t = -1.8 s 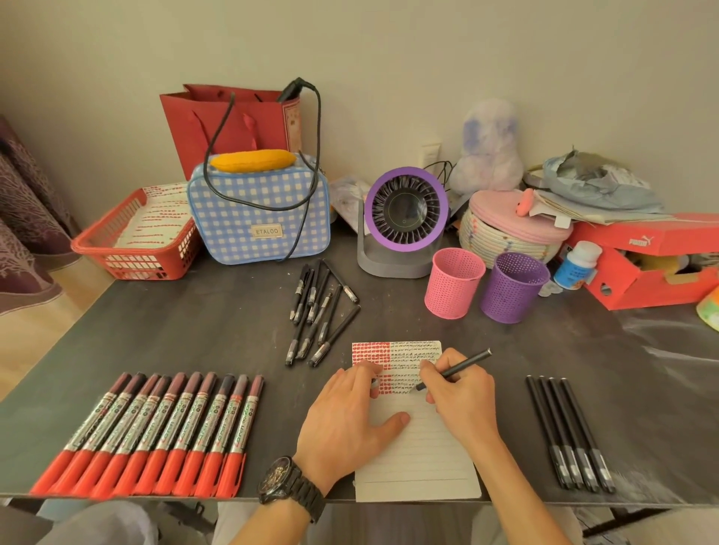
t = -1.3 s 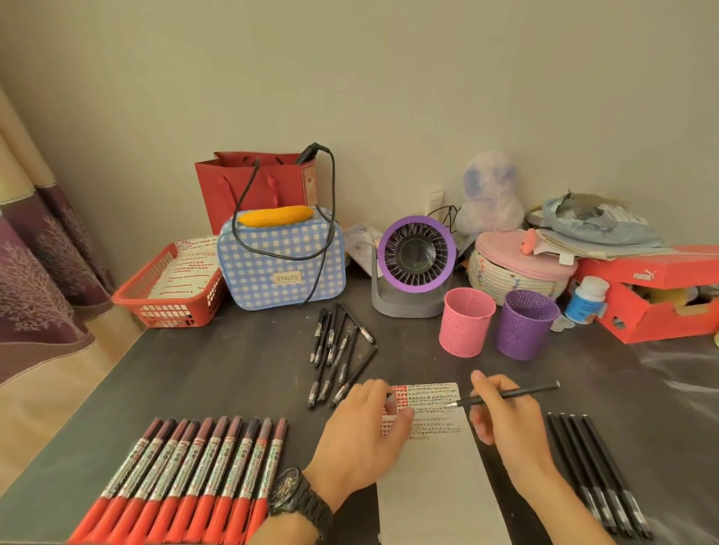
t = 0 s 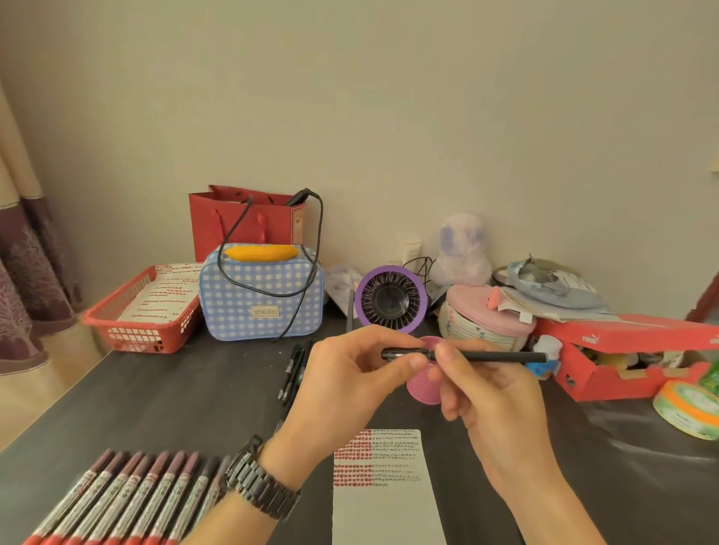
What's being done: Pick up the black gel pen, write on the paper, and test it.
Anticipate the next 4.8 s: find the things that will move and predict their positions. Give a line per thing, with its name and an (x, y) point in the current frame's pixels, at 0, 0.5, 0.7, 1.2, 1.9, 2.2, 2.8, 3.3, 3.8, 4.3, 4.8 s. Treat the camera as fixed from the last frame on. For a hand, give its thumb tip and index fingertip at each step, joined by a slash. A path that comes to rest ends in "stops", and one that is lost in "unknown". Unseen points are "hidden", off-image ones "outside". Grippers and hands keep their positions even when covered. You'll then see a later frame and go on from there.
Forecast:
black capped gel pen: (465, 356) (515, 436) (555, 481) (575, 520) (571, 526) stops
black capped gel pen: (286, 415) (286, 415) (286, 415) (286, 415) (286, 415) (303, 395) (273, 405) (396, 452) (429, 442) (432, 435) (438, 450)
left hand: (425, 357)/(425, 339) (430, 447)/(432, 398) (397, 479)/(389, 444) (385, 495)/(378, 456) (380, 484)/(374, 449) (327, 438)/(322, 413) (258, 415)/(251, 419) (363, 459)/(369, 453) (405, 457)/(380, 470) (418, 449)/(374, 462) (377, 471)/(368, 442)
right hand: (454, 346)/(431, 348) (492, 426)/(476, 425) (537, 473)/(545, 498) (568, 509)/(570, 511) (466, 468)/(468, 459) (387, 474)/(389, 448) (385, 476)/(386, 451) (391, 432)/(378, 438) (409, 431)/(398, 456) (429, 417)/(413, 433) (410, 431)/(410, 453)

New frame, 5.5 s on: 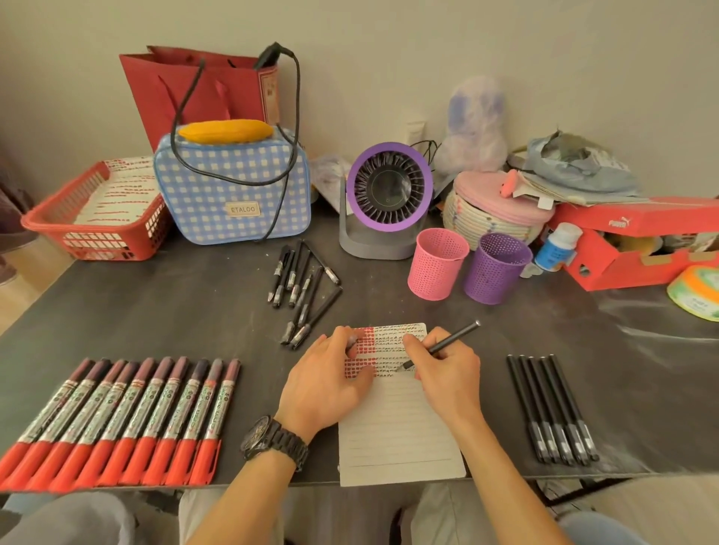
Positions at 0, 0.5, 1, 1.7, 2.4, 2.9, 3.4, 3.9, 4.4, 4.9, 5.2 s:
black capped gel pen: (439, 345) (435, 348) (435, 347) (451, 344) (441, 357) (437, 359) (419, 362) (414, 364) (420, 358) (516, 354) (602, 378)
left hand: (372, 366)/(362, 342) (368, 369)/(362, 344) (368, 367)/(365, 342) (368, 367)/(364, 344) (360, 354)/(365, 336) (359, 359)/(364, 346) (362, 366)/(369, 353) (370, 369)/(378, 355) (376, 374)/(384, 356) (368, 368)/(371, 350) (362, 370)/(367, 355)
right hand: (407, 335)/(421, 360) (408, 342)/(417, 364) (410, 346)/(422, 364) (418, 331)/(426, 357) (423, 350)/(420, 351) (427, 352)/(421, 354) (411, 358)/(407, 358) (400, 359)/(396, 361) (393, 362)/(392, 356) (507, 346)/(504, 332) (585, 374)/(583, 358)

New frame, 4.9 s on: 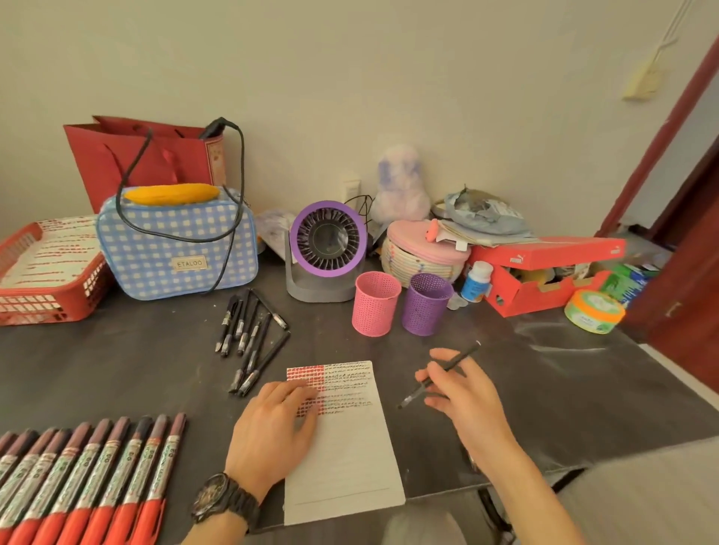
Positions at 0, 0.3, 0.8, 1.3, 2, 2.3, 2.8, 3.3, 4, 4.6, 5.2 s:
black capped gel pen: (439, 374) (509, 387) (511, 414) (507, 418) stops
black retractable gel pen: (226, 323) (226, 323) (226, 323) (226, 323) (226, 323) (226, 323) (226, 323) (226, 323) (207, 322) (365, 395) (398, 435)
left hand: (316, 405)/(318, 388) (311, 408)/(315, 393) (309, 409)/(313, 393) (309, 405)/(313, 388) (308, 404)/(314, 385) (308, 400)/(315, 381) (307, 401)/(314, 389) (222, 330)/(206, 331) (185, 338)/(185, 345) (301, 420)/(304, 411) (348, 458)/(345, 445)
right hand: (433, 368)/(430, 357) (497, 386)/(495, 373) (500, 407)/(506, 401) (503, 410)/(501, 404) (475, 388)/(470, 380) (380, 406)/(376, 392) (356, 417)/(354, 394) (354, 419)/(355, 397) (353, 425)/(354, 399) (435, 372)/(357, 382) (384, 403)/(351, 425)

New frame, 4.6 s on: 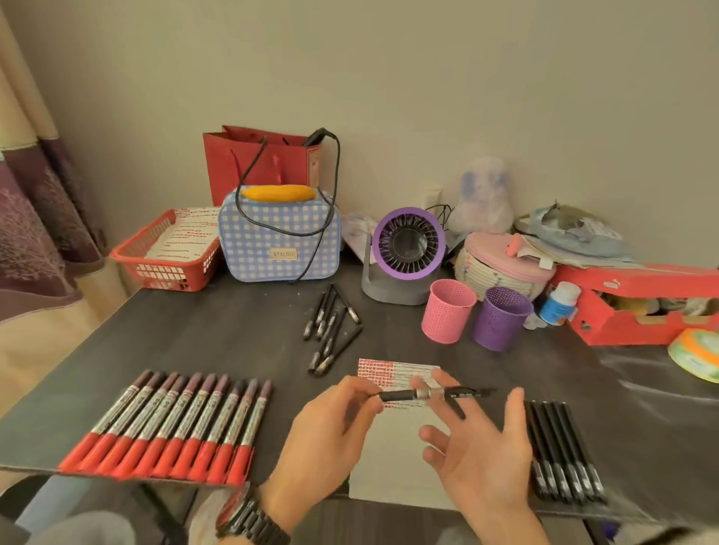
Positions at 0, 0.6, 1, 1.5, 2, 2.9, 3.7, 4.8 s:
black retractable gel pen: (436, 393) (465, 438) (477, 385) (457, 384) (454, 384) (494, 393) (468, 430) outside
left hand: (377, 402)/(379, 395) (417, 446)/(414, 434) (389, 430)/(384, 392) (391, 439)/(381, 407) (391, 437)/(382, 403) (393, 437)/(384, 404) (391, 439)/(381, 409) (654, 496)/(654, 453)
right hand: (512, 382)/(430, 378) (456, 403)/(420, 418) (449, 359)/(434, 382) (426, 386)/(426, 400) (423, 384)/(419, 399) (471, 374)/(455, 372) (522, 395)/(481, 442) outside

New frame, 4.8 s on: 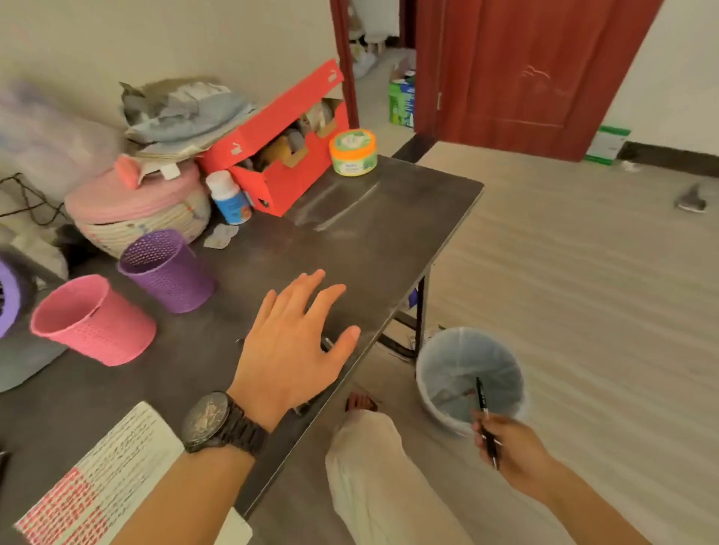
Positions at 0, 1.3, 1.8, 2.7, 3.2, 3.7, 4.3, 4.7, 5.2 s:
black retractable gel pen: (486, 423) (448, 396) (448, 396) hidden hidden hidden hidden hidden hidden
left hand: (354, 329)/(340, 287) (398, 280)/(388, 244) (320, 308)/(320, 283) outside outside outside outside outside outside
right hand: (480, 423)/(470, 420) (449, 409)/(454, 398) (447, 386)/(440, 371) (197, 496)/(167, 478) (173, 492)/(152, 467) (172, 502)/(153, 484) outside outside outside

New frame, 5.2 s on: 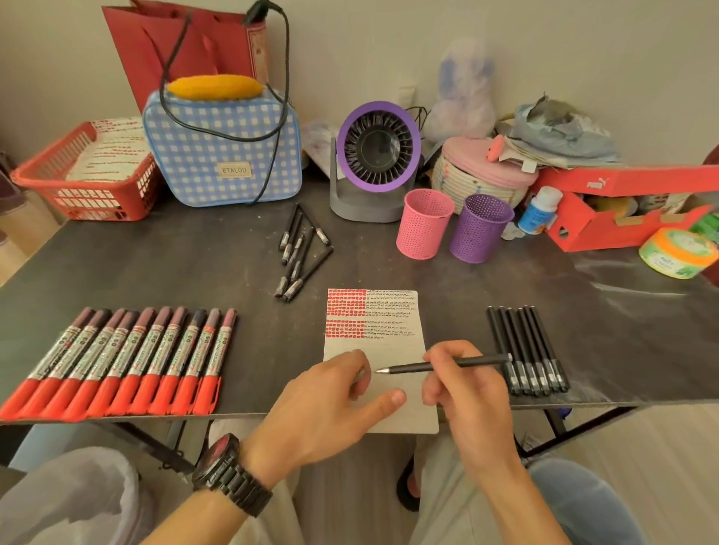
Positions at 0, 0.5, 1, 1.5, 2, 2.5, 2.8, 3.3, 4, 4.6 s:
black capped gel pen: (444, 364) (447, 315) (431, 316) (429, 316) (429, 317) (440, 313) (449, 314) (430, 312) (415, 316) (411, 322)
left hand: (400, 396)/(360, 395) (378, 345)/(361, 311) (381, 348)/(358, 312) (382, 349)/(357, 314) (383, 350)/(356, 320) (383, 350)/(359, 317) (360, 322)/(348, 329) (358, 320)/(359, 312) (362, 325)/(366, 309) (370, 328)/(374, 316)
right hand: (434, 351)/(424, 363) (409, 298)/(413, 316) (402, 314)/(411, 329) (400, 315)/(410, 331) (403, 316)/(414, 331) (408, 305)/(418, 325) (421, 294)/(417, 301) (413, 304)/(407, 307) (404, 308)/(402, 313) (385, 320)/(384, 322)

